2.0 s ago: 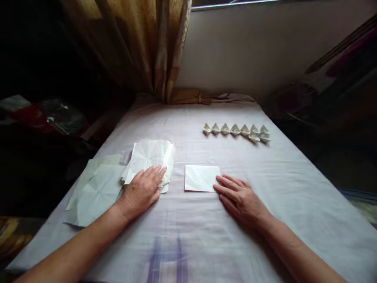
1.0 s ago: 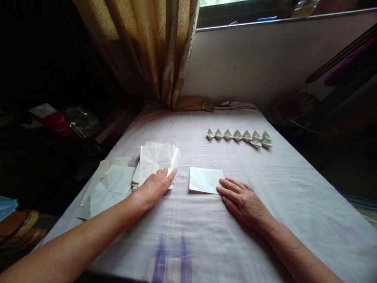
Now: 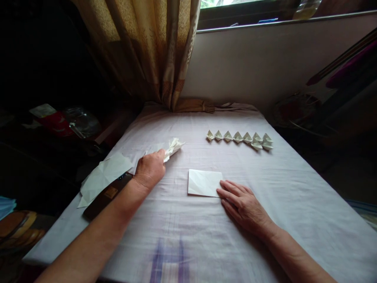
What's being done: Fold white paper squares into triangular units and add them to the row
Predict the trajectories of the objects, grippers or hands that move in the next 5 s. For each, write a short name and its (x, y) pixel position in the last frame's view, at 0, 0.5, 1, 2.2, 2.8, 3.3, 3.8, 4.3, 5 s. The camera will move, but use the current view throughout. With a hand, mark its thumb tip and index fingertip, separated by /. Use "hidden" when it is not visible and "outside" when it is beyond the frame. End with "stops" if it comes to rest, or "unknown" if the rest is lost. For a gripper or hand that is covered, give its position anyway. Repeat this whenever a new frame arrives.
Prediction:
stack of creased white paper squares: (162, 154) (166, 163) (167, 167) (153, 137) (153, 145) stops
single creased white paper sheet: (105, 178) (105, 178) hidden (107, 190) (108, 188) (114, 186) stops
left hand: (158, 161)/(162, 156) (172, 178)/(176, 174) unknown
right hand: (225, 200)/(217, 191) (171, 163)/(173, 161) (179, 173)/(177, 164) (163, 145)/(164, 137) (161, 149)/(161, 142) (169, 143)/(172, 141) (215, 165)/(211, 165) (209, 191)/(203, 176) (215, 210)/(207, 190)

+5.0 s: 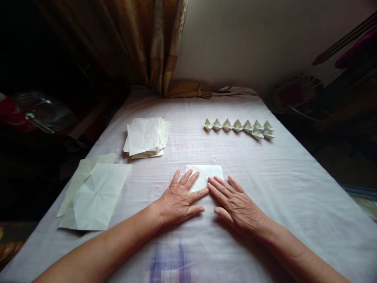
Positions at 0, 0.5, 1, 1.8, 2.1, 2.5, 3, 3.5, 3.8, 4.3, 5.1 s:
small folded white paper: (204, 178) (203, 178) (203, 177) (211, 169) (208, 164) (206, 166) (205, 163) (204, 162) (204, 160) (204, 157) (199, 156)
left hand: (205, 212)/(210, 190) (200, 217)/(205, 189) (194, 196)/(199, 187) (191, 176)/(198, 175) (199, 175)/(205, 175) (194, 179)/(201, 180) (188, 174)/(197, 175) (194, 171)/(195, 167) (192, 172)/(198, 161) (188, 170)/(195, 171) (189, 165)/(189, 152)
right hand: (215, 207)/(205, 186) (221, 212)/(211, 192) (212, 192)/(203, 184) (223, 179)/(217, 180) (212, 179)/(206, 179) (212, 180)/(209, 179) (215, 177)/(211, 178) (214, 170)/(211, 168) (212, 171)/(213, 156) (219, 171)/(214, 161) (209, 165)/(210, 170)

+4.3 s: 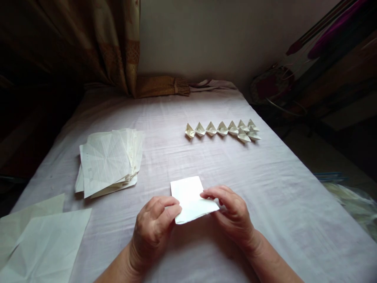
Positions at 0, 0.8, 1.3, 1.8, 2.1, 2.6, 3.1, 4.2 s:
small folded white paper: (191, 200) (184, 190) (183, 188) stops
left hand: (172, 210)/(182, 210) (173, 197)/(171, 179) (184, 211)/(188, 195) stops
right hand: (211, 201)/(204, 192) (198, 188)/(199, 194) (195, 185)/(197, 191) (196, 184)/(196, 190) (195, 183)/(196, 189) (195, 183)/(195, 189) (195, 183)/(196, 186) (192, 190)/(196, 190)

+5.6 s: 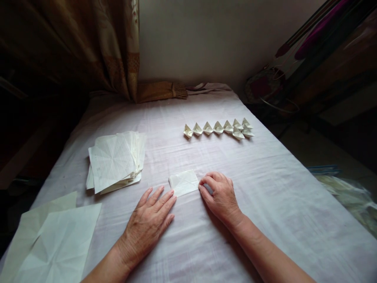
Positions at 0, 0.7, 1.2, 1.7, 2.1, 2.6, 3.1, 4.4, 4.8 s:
small folded white paper: (184, 183) (184, 183) (185, 183) (184, 183) (184, 183) (184, 183) (184, 185) (182, 196) (184, 196)
left hand: (173, 213)/(177, 199) (169, 209)/(175, 199) (192, 204)/(183, 180) (180, 201)/(174, 180) (172, 196)/(170, 181) (183, 203)/(179, 183) (181, 204)/(178, 183) (167, 199)/(180, 194) (172, 208)/(180, 205)
right hand: (202, 184)/(201, 186) (202, 185)/(201, 187) (202, 185)/(201, 187) (202, 184)/(201, 187) (202, 185)/(201, 187) (202, 184)/(201, 185) (187, 207)/(183, 184) (199, 203)/(188, 204) (201, 204)/(190, 199)

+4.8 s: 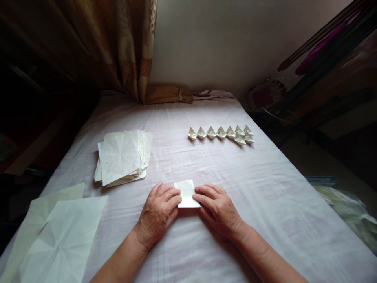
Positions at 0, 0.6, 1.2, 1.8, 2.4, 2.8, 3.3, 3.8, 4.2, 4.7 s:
small folded white paper: (187, 194) (183, 188) stops
left hand: (175, 204)/(183, 202) (178, 191)/(175, 194) (184, 202)/(189, 189) (186, 204)/(191, 191) stops
right hand: (202, 202)/(192, 197) (194, 187)/(195, 192) (193, 184)/(195, 191) (193, 184)/(195, 186) (198, 189)/(197, 191) (201, 193)/(196, 193) (195, 193)/(195, 194) (196, 192)/(196, 192) (196, 191)/(195, 188) (191, 195)/(188, 181)

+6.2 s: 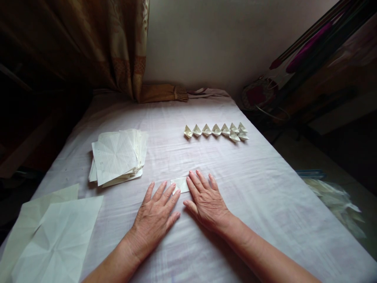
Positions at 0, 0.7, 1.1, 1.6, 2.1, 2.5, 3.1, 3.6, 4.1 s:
left hand: (181, 210)/(181, 193) (178, 210)/(180, 193) (179, 211)/(179, 193) (177, 202)/(177, 193) (173, 189)/(179, 182) (174, 187)/(180, 188) (181, 197)/(184, 194) (180, 194)/(180, 196) (179, 190)/(176, 195)
right hand: (184, 200)/(186, 179) (188, 208)/(186, 187) (184, 202)/(185, 180) (190, 194)/(190, 178) (194, 190)/(189, 189) (195, 187)/(188, 184) (191, 191)/(189, 187) (192, 191)/(190, 194) (195, 190)/(193, 193)

